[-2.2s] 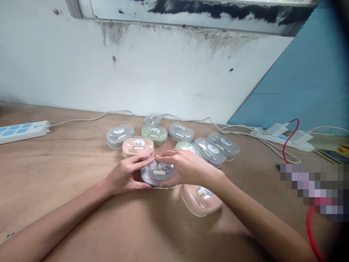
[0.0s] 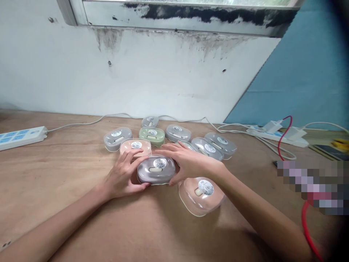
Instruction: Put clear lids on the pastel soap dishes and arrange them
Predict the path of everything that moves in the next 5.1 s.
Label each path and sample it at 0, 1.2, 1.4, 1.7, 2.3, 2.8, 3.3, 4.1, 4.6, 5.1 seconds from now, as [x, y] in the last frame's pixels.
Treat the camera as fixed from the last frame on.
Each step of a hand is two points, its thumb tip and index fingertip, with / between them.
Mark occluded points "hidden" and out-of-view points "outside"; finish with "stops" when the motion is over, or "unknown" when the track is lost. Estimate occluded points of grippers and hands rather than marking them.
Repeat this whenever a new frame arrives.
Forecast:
clear lid with sticker: [156, 168] [156, 168] [155, 169] [158, 174] [172, 144] [160, 152] stops
grey slotted soap dish insert: [156, 172] [156, 171] [155, 172] [157, 179] [157, 177] [153, 173] [173, 136] [169, 136] stops
cream soap dish base: hidden hidden hidden hidden [157, 190] [159, 185] [161, 180] stops
pink slotted soap dish insert: [135, 148] [135, 148] [135, 148] [135, 148] [135, 148] [135, 148] [138, 155] [138, 157] [141, 155] [130, 149]
left hand: [147, 181]/[150, 157] [149, 184]/[148, 151] [149, 184]/[148, 155] [150, 194]/[150, 161] [150, 193]/[145, 180] [150, 188]/[149, 170] [141, 166]/[135, 145] [141, 167]/[138, 155] [140, 165]/[142, 157] [118, 142]/[118, 134]
right hand: [169, 185]/[153, 154] [170, 193]/[158, 149] [160, 186]/[148, 158] [164, 189]/[151, 166] [174, 153]/[172, 140] [161, 190]/[151, 175] [171, 146]/[171, 140] [169, 145]/[175, 134] [164, 149]/[165, 141] [165, 148]/[167, 141]

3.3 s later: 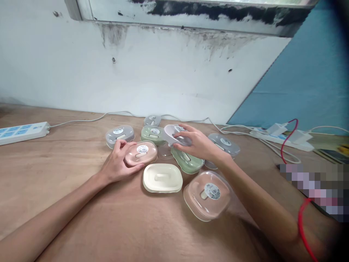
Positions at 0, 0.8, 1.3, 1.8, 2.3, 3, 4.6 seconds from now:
pink slotted soap dish insert: [141, 154] [141, 155] [144, 154] [132, 147] stops
grey slotted soap dish insert: [120, 135] [120, 135] [120, 135] [122, 134] [119, 128] [155, 167] [125, 137]
clear lid with sticker: [119, 132] [119, 132] [119, 132] [121, 131] [117, 123] [156, 163] hidden
clear lid with sticker: [188, 159] [188, 159] hidden hidden hidden hidden [189, 152]
left hand: [143, 165]/[137, 143] [143, 165]/[140, 154] [143, 163]/[144, 155] [121, 139]/[121, 132] [117, 135]/[111, 123] [143, 179]/[145, 154] [124, 143]/[121, 133]
right hand: [175, 146]/[174, 140] [172, 144]/[178, 133] [167, 148]/[169, 140] [169, 147]/[170, 141] [167, 148]/[168, 142] [165, 181]/[155, 157] [189, 150]/[187, 145]

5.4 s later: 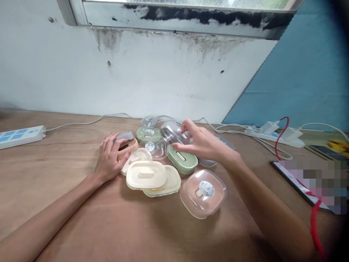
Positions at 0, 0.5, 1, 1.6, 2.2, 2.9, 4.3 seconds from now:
green slotted soap dish insert: [182, 159] [182, 159] [184, 160] [191, 150] [173, 144] [176, 142] [176, 142]
clear lid with sticker: [176, 135] [173, 148] hidden hidden hidden hidden hidden
green slotted soap dish insert: [148, 135] [148, 135] [148, 135] [148, 135] [148, 135] [143, 135] [138, 156]
left hand: [129, 151]/[127, 141] [129, 152]/[126, 142] [128, 152]/[126, 142] [129, 152]/[126, 142] [129, 152]/[128, 145] [128, 153]/[127, 148] [138, 165]/[135, 154]
right hand: [174, 145]/[181, 134] [176, 145]/[170, 140] [173, 164]/[183, 149] [189, 153]/[201, 158] [177, 154]/[179, 146] [149, 144]/[144, 127] [136, 169]/[137, 155]

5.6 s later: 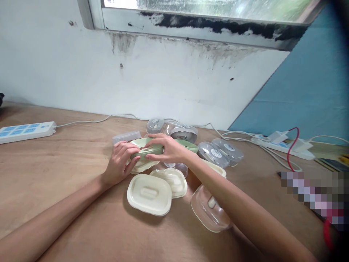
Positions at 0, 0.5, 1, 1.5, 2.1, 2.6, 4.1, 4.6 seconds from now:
green slotted soap dish insert: [149, 152] [154, 141] [150, 140] stops
cream soap dish base: [143, 162] [147, 159] [147, 157] [146, 157] [148, 156] [148, 156] [146, 162] [146, 162]
grey slotted soap dish insert: [155, 126] [155, 126] [155, 126] [152, 123] [138, 124] [137, 126] [137, 126] [142, 111]
clear lid with sticker: [156, 123] [156, 123] hidden hidden [138, 122] [141, 118] [149, 140] [149, 140]
left hand: [139, 156]/[141, 153] [141, 158]/[143, 149] [144, 160]/[143, 145] [144, 160]/[143, 146] [144, 159]/[144, 147] [144, 159]/[144, 148] [149, 163]/[146, 144] [147, 162]/[145, 143]
right hand: [147, 158]/[145, 150] [155, 136]/[159, 144] [148, 120]/[157, 114] [148, 121]/[156, 119] [144, 130]/[143, 119] [141, 128]/[145, 116] [136, 127]/[137, 125] [146, 117]/[152, 122]

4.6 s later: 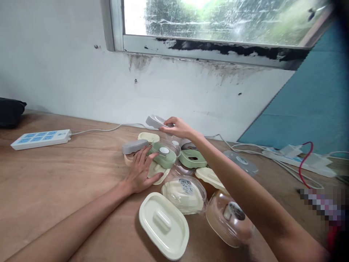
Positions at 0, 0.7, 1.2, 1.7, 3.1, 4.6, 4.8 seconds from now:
grey slotted soap dish insert: [197, 144] [197, 144] [202, 148] [213, 147] stops
grey slotted soap dish insert: [156, 122] [183, 143] stops
grey slotted soap dish insert: hidden hidden hidden [197, 142] [176, 169] [160, 152] [160, 152]
clear lid with sticker: hidden hidden hidden [196, 139] [171, 165] [221, 164] hidden
left hand: [161, 173]/[159, 154] [163, 180]/[166, 160] [161, 177]/[164, 160] [164, 181]/[164, 169] [163, 190]/[159, 153] [156, 166]/[156, 155] [156, 166]/[156, 153]
right hand: [161, 129]/[166, 133] [195, 144]/[192, 140] [201, 142]/[194, 142] [198, 150]/[199, 138] [187, 183]/[170, 155] [216, 165]/[215, 150] [212, 170]/[209, 157]

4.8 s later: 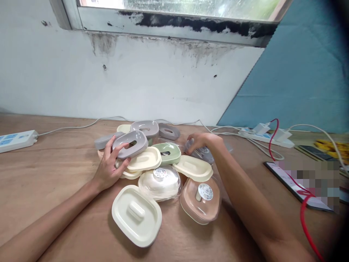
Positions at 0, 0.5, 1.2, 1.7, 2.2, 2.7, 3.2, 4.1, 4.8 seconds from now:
grey slotted soap dish insert: [202, 152] [190, 130] [140, 155] [144, 161] [141, 162] [139, 161] [150, 144] [168, 130] [168, 130]
clear lid with sticker: hidden [198, 128] [146, 153] [144, 158] [164, 137] [171, 142] [171, 142] [171, 142] [169, 153]
cream soap dish base: hidden hidden hidden hidden hidden [152, 168] [147, 163] [142, 150] [139, 147]
left hand: [129, 159]/[128, 145] [128, 159]/[125, 143] [127, 183]/[122, 150] [134, 177]/[128, 153] [139, 177]/[135, 165] [135, 171]/[142, 161] [136, 170]/[134, 150] [131, 160]/[131, 156] [129, 157]/[128, 153]
right hand: [188, 155]/[187, 143] [185, 128]/[184, 115] [140, 177]/[128, 135] [141, 175]/[128, 144] [158, 146]/[155, 128] [148, 176]/[137, 156] [153, 156]/[153, 147] [174, 190]/[167, 170] [175, 149]/[175, 149]

